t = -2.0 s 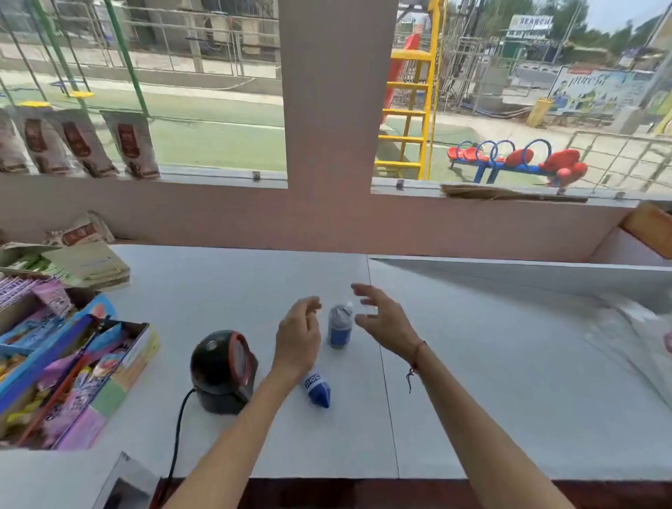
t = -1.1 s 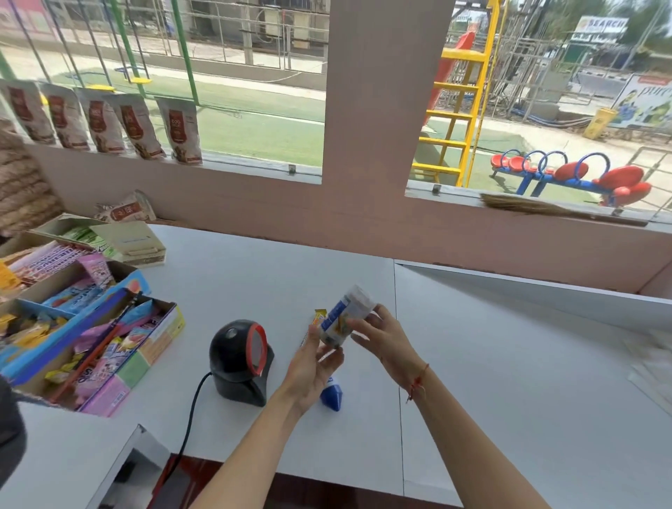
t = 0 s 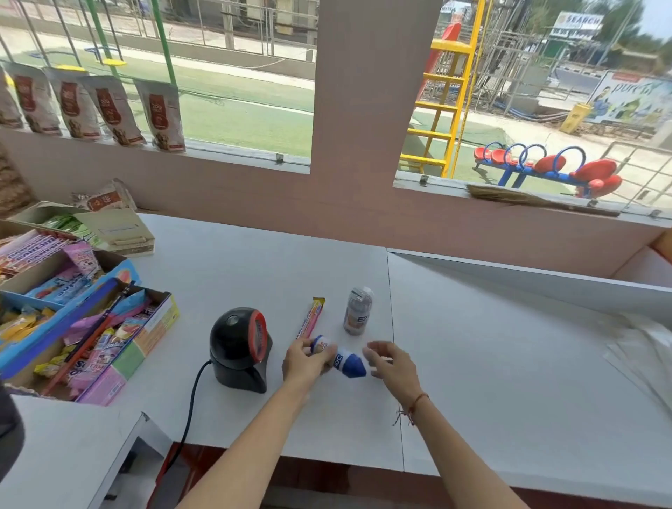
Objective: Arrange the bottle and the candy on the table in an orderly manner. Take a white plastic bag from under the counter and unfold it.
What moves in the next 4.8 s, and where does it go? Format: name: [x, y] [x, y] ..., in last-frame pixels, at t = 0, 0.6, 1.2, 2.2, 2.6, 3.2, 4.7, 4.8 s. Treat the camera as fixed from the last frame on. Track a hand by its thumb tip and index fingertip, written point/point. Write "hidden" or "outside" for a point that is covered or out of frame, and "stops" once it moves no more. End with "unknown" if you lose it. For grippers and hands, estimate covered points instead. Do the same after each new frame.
small bottle with pointed blue cap: [340, 359] [315, 337] [369, 329] [374, 324] stops
colorful Mentos candy roll: [311, 320] [311, 320] [308, 323] [299, 352] [330, 323] stops
left hand: [335, 346]/[319, 343] [307, 357]/[304, 344] [300, 348]/[298, 329] [295, 379]/[302, 368] [322, 351]/[327, 346] [213, 473]/[229, 451] outside outside
right hand: [364, 350]/[367, 348] [312, 334]/[329, 319] [361, 327]/[374, 312] [293, 342]/[295, 335] [325, 340]/[321, 332] [281, 440]/[265, 433] outside/[356, 485] outside

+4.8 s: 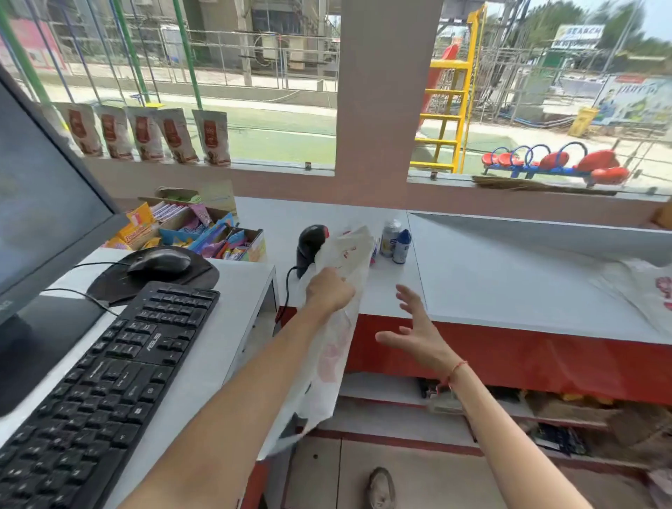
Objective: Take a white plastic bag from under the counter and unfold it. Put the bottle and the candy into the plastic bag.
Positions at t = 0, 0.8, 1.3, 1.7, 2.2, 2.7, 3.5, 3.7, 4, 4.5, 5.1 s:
white plastic bag with red logo: [328, 331] [417, 222] [477, 141] [440, 135] [429, 142] [411, 165] [406, 172] [409, 187] [402, 190] [401, 188] [393, 192]
left hand: [349, 293]/[346, 295] [432, 190]/[434, 200] [462, 109]/[457, 113] [429, 125]/[422, 80] [404, 126]/[409, 120] [396, 142]/[359, 114] [386, 122]/[394, 135] [386, 137]/[391, 145] [387, 164]/[386, 173] [383, 172]/[381, 181] [372, 177]/[373, 186]
right hand: [373, 334]/[393, 287] [461, 195]/[456, 204] [485, 115]/[479, 113] [477, 103]/[477, 108] [443, 115]/[445, 110] [428, 121]/[427, 116] [406, 156]/[404, 153] [431, 191]/[425, 189] [408, 194]/[404, 198] [387, 222]/[386, 212] [381, 208]/[386, 208]

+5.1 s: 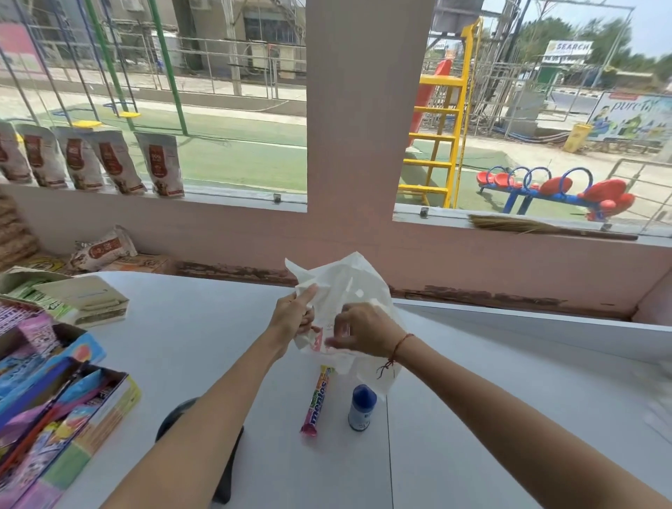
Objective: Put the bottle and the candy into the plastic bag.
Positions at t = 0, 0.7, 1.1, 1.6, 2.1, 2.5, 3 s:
small bottle with pointed blue cap: [361, 407] [343, 330] [335, 331] [335, 331] [334, 332] hidden hidden
colorful Mentos candy roll: [317, 400] [317, 400] [316, 408] [339, 373] [363, 335] hidden hidden
white plastic bag with red logo: [349, 313] [344, 320] [345, 321] [342, 325] [354, 321] [352, 245] [349, 279]
left hand: [315, 286]/[315, 303] [314, 297]/[312, 314] [309, 299]/[310, 314] [303, 300]/[305, 315] [310, 269]/[311, 282] [344, 92]/[336, 95] [323, 106]/[281, 135]
right hand: [327, 342]/[337, 336] [356, 319]/[345, 305] [323, 392]/[306, 392] [352, 318]/[343, 295] [376, 337]/[382, 345] [433, 116]/[435, 99] [440, 118]/[442, 112]

